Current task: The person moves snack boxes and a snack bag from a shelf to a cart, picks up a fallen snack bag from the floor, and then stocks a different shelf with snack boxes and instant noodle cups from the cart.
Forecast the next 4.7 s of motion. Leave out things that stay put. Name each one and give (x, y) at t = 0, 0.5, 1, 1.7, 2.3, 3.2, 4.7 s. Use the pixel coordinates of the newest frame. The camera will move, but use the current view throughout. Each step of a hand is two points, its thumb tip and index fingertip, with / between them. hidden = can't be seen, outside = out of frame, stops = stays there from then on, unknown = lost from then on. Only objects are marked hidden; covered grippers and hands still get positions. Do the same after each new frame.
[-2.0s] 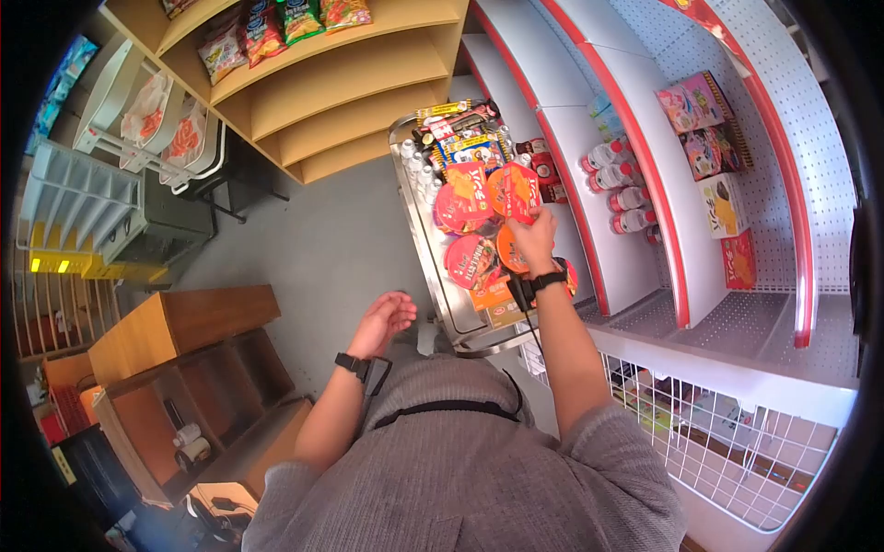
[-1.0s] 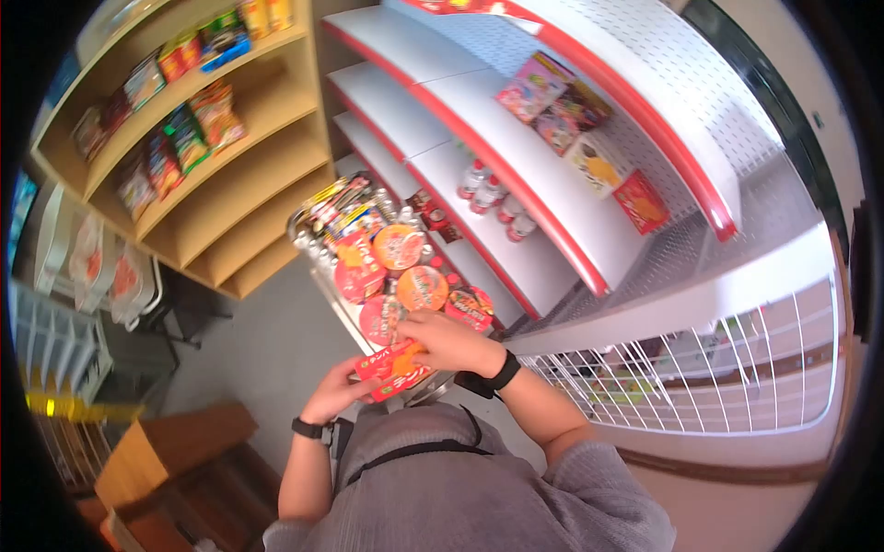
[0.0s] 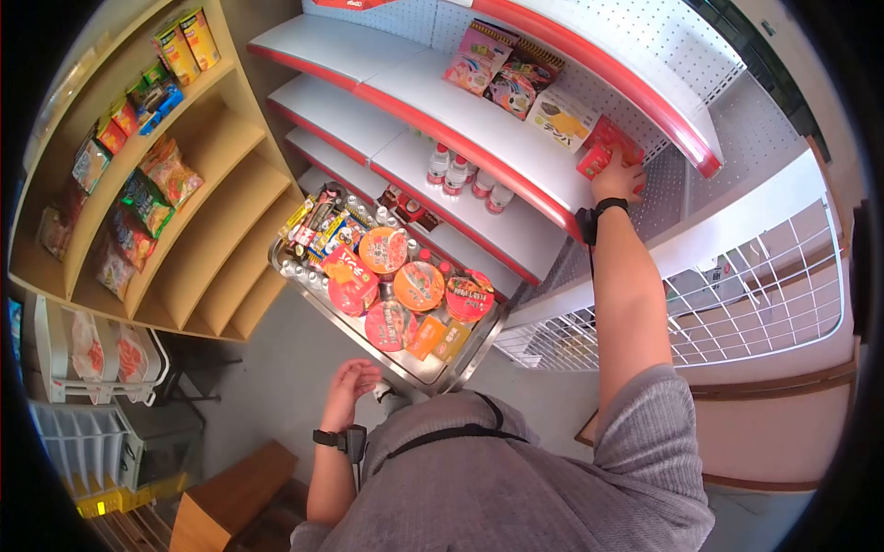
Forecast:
red snack box: (598, 159) (605, 141) (606, 141) (619, 156) (603, 155) (603, 155) hidden
red snack box: (345, 269) (345, 269) (345, 269) (345, 269) (344, 272) (344, 339) (605, 150)
left hand: (357, 366)/(369, 363) (363, 371)/(374, 368) (366, 373)/(378, 370) (362, 381)/(373, 378) (336, 412)/(343, 406) (356, 359)/(345, 335) (337, 375)/(346, 373)
right hand: (608, 169)/(617, 150) (613, 156)/(631, 141) (608, 157)/(630, 136) (570, 124)/(597, 110) (350, 302)/(355, 277) (364, 381)/(365, 347) (608, 167)/(617, 157)

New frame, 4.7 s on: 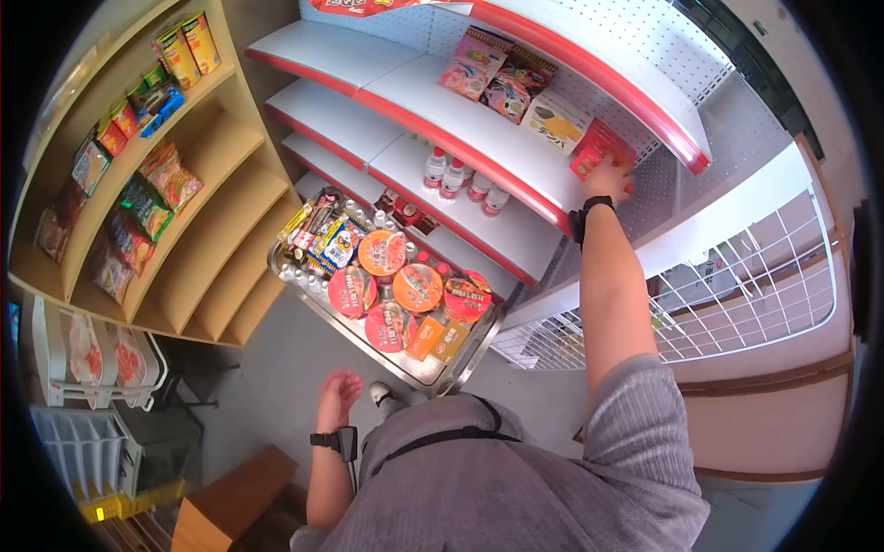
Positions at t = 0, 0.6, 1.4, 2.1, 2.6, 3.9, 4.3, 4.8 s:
left hand: (339, 376)/(348, 373) (340, 388)/(349, 387) (340, 388)/(348, 386) (351, 393)/(360, 393) (390, 397)/(397, 397) (436, 384)/(437, 381) (433, 376)/(439, 375) (398, 383)/(405, 385)
right hand: (601, 168)/(610, 158) (602, 165)/(619, 149) (590, 158)/(611, 141) (497, 337)/(502, 338) (486, 324)/(491, 317) (476, 324)/(476, 323) (473, 314)/(474, 316) (480, 307)/(476, 310)

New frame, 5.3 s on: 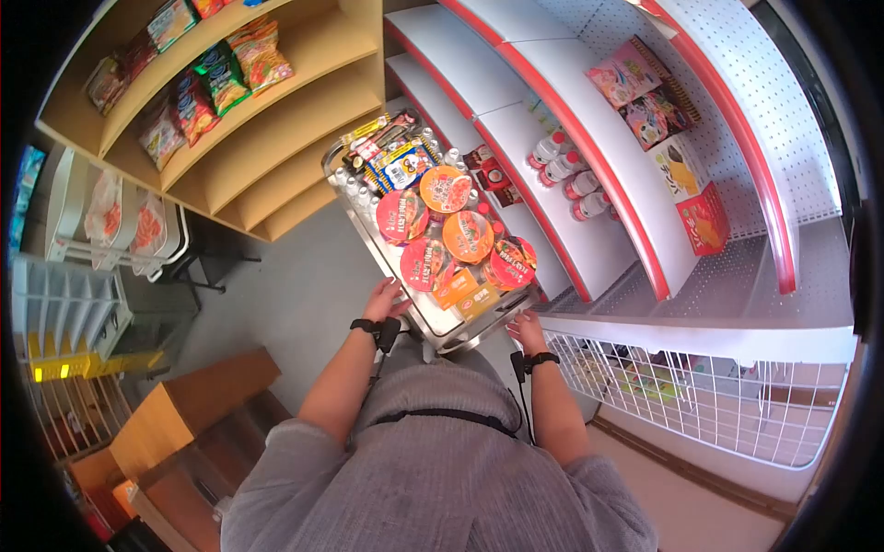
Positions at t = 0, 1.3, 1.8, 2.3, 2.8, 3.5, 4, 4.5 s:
red instant noodle cup: (511, 262) (522, 266) (503, 308) (452, 272) (486, 228) outside outside outside
left hand: (397, 281)/(393, 279) (398, 299)/(399, 300) (463, 293)/(468, 289) (423, 275)/(450, 268) (436, 279)/(440, 237) (364, 304)/(376, 298) stops
right hand: (515, 315)/(522, 308) (537, 274)/(537, 262) (532, 303)/(523, 282) (498, 309)/(509, 267) (484, 288)/(538, 218) outside outside outside

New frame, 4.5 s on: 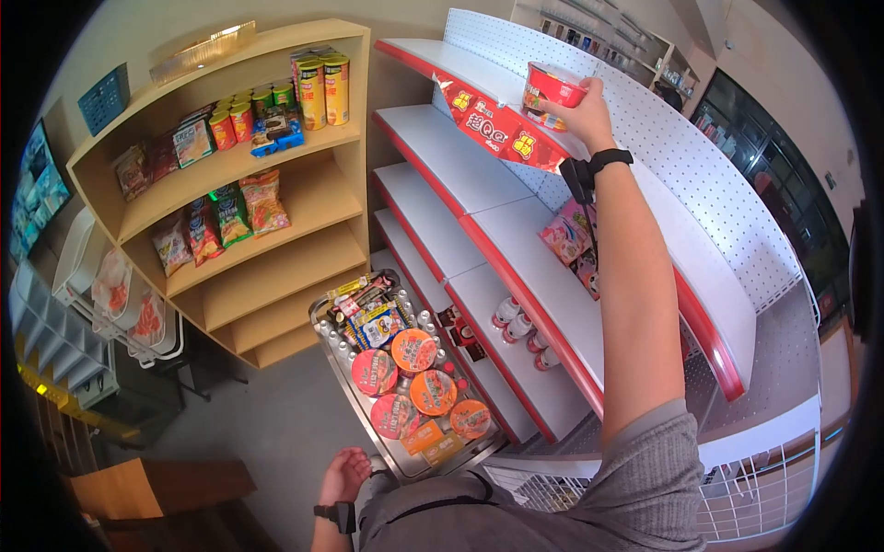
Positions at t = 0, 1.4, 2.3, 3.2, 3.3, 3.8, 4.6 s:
red instant noodle cup: (395, 415) (393, 415) (378, 450) (671, 165) (662, 177) (623, 142) (608, 136)
left hand: (346, 452)/(357, 451) (378, 427)/(368, 422) (362, 455)/(369, 447) (353, 437)/(364, 442) (341, 437)/(352, 442) (336, 443)/(346, 446) (335, 448)/(346, 451)
right hand: (541, 105)/(582, 87) (422, 436)/(421, 435) (404, 475)/(388, 435) (662, 157)/(696, 157) (654, 167)/(688, 168) (615, 139)/(652, 135) (600, 132)/(639, 127)

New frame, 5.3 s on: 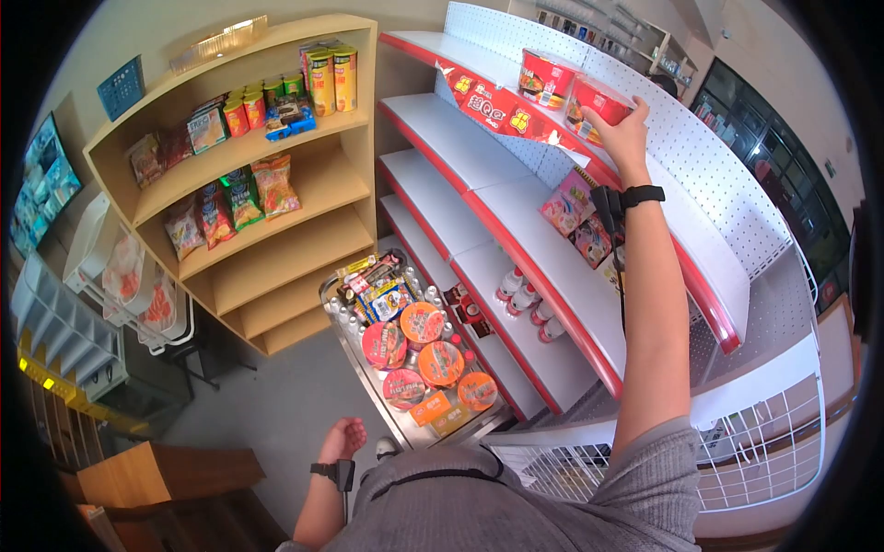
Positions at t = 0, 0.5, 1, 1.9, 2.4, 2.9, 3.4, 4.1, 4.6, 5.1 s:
red instant noodle cup: (385, 345) (385, 345) (385, 344) (396, 405) (409, 399) (411, 409) (412, 405) (699, 179) (676, 178) (653, 158)
left hand: (349, 419)/(359, 422) (373, 389)/(375, 393) (376, 352)/(377, 359) (376, 414)/(379, 414) (365, 410)/(388, 402) (375, 404)/(395, 401) (369, 393)/(409, 391) (377, 411)/(404, 419) (376, 406)/(399, 415) (373, 410)/(394, 418)
right hand: (586, 109)/(633, 102) (483, 407)/(484, 394) (511, 449)/(511, 445) (444, 402)/(439, 395) (439, 374)/(417, 384) (437, 384)/(419, 398) (423, 434)/(420, 382) (690, 177)/(724, 167) (671, 173)/(707, 172) (650, 153)/(682, 149)

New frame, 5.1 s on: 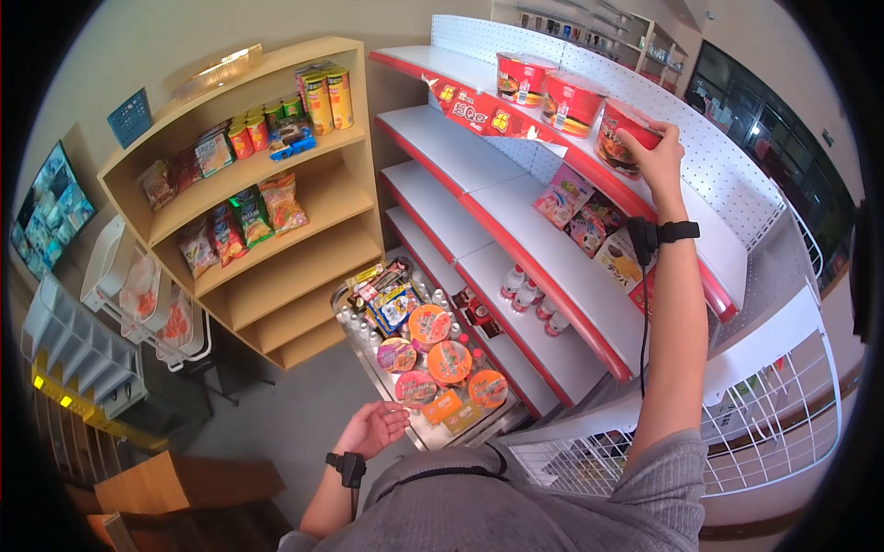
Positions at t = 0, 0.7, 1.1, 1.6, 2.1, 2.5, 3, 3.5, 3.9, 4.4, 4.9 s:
red instant noodle cup: (416, 389) (416, 389) (416, 389) (416, 389) (416, 391) (416, 392) (413, 392) (390, 398) (397, 407) (457, 349) (727, 208)
left hand: (379, 402)/(399, 409) (385, 402)/(403, 409) (382, 402)/(401, 408) (394, 414)/(398, 416) (404, 395)/(403, 404) (403, 403)/(400, 404) (397, 404)/(394, 399) (375, 411)/(371, 407) (371, 419)/(371, 417) (378, 392)/(394, 399) (400, 400)/(410, 405)
right hand: (621, 133)/(655, 126) (621, 143)/(655, 126) (625, 145)/(668, 123) (483, 410)/(480, 414) (522, 448)/(522, 447) (517, 455)/(520, 455) (516, 457)/(518, 458) (498, 454)/(500, 452) (438, 432)/(433, 391) (465, 400)/(484, 329) (713, 208)/(762, 203)

